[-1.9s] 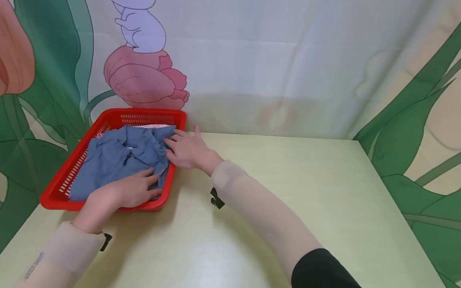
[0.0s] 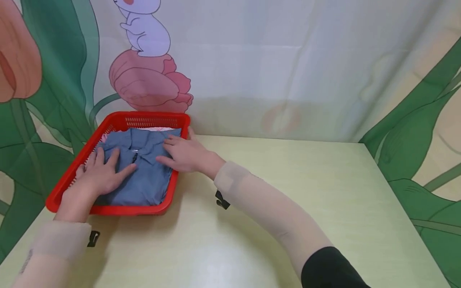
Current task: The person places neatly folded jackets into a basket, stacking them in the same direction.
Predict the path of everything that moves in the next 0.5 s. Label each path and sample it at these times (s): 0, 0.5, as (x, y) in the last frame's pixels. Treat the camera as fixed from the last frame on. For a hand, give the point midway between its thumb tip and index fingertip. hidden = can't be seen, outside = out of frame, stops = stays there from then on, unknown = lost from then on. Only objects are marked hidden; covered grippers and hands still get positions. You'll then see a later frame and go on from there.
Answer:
left hand: (132, 157) (149, 158)

